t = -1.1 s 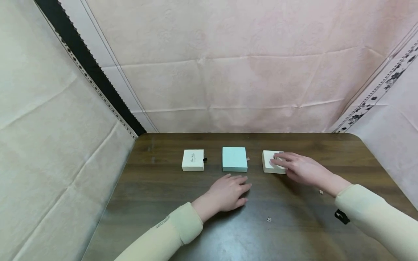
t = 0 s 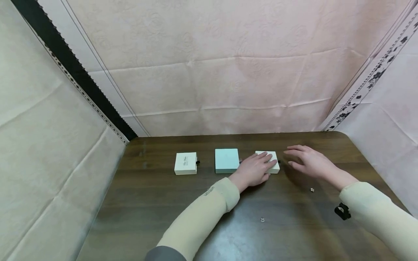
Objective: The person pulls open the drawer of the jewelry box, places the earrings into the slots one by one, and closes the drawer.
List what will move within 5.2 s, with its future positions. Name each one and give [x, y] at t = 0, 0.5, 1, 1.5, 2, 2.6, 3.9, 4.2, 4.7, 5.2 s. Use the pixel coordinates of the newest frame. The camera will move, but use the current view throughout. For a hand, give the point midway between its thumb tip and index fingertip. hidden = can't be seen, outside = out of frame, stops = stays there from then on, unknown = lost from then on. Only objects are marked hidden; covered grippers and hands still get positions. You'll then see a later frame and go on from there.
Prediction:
right hand: [285, 158] [284, 159] [281, 160] [277, 160] [277, 162] [277, 162] [282, 161] [284, 161] [290, 160] [292, 160]

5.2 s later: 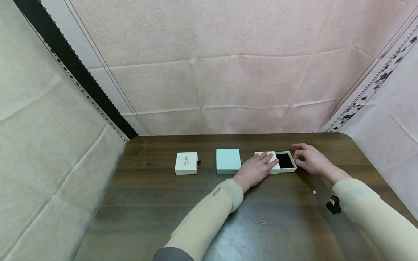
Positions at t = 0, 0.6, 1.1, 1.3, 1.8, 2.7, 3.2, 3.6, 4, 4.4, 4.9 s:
right hand: [294, 161] [296, 162] [296, 162] [297, 161] [297, 168] [275, 200] [265, 215] [262, 219] stops

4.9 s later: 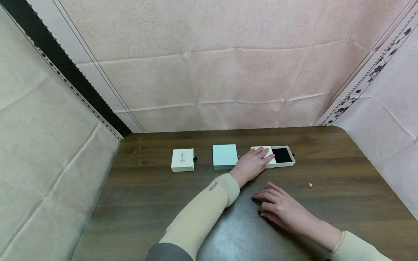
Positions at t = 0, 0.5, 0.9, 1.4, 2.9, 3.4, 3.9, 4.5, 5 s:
small stud earring: [261, 213] [275, 199] [283, 177] [284, 159] [276, 155] stops
right hand: [260, 214] [275, 198] [283, 177] [284, 159] [276, 154] [276, 153] [277, 153] [290, 155] [302, 168]

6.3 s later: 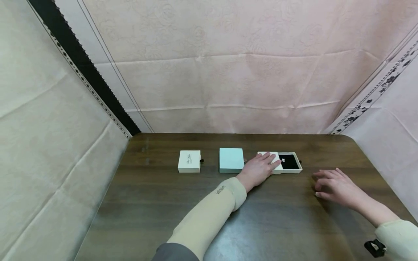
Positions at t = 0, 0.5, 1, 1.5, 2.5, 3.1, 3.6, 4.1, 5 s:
small stud earring: [316, 194] [315, 193] [316, 191] [314, 185] [304, 163] [296, 158] [291, 159] stops
right hand: [316, 194] [315, 194] [316, 193] [314, 187] [302, 161] [294, 157] [288, 158] stops

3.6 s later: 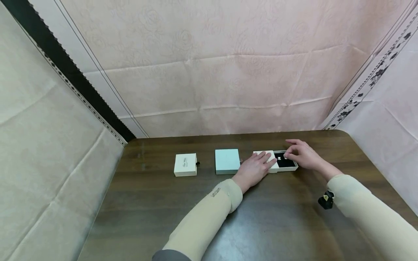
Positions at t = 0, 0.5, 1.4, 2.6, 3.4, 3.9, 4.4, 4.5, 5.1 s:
right hand: [284, 156] [283, 156] [284, 156] [295, 154] [295, 159] [294, 160] [291, 159] [291, 159] [285, 160]

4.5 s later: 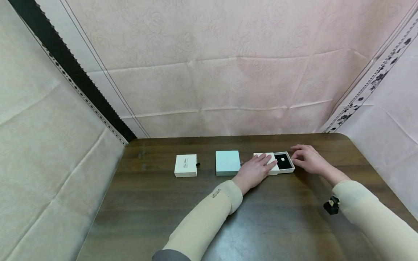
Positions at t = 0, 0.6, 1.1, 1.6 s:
right hand: [291, 161] [286, 162] [282, 163] [279, 163]

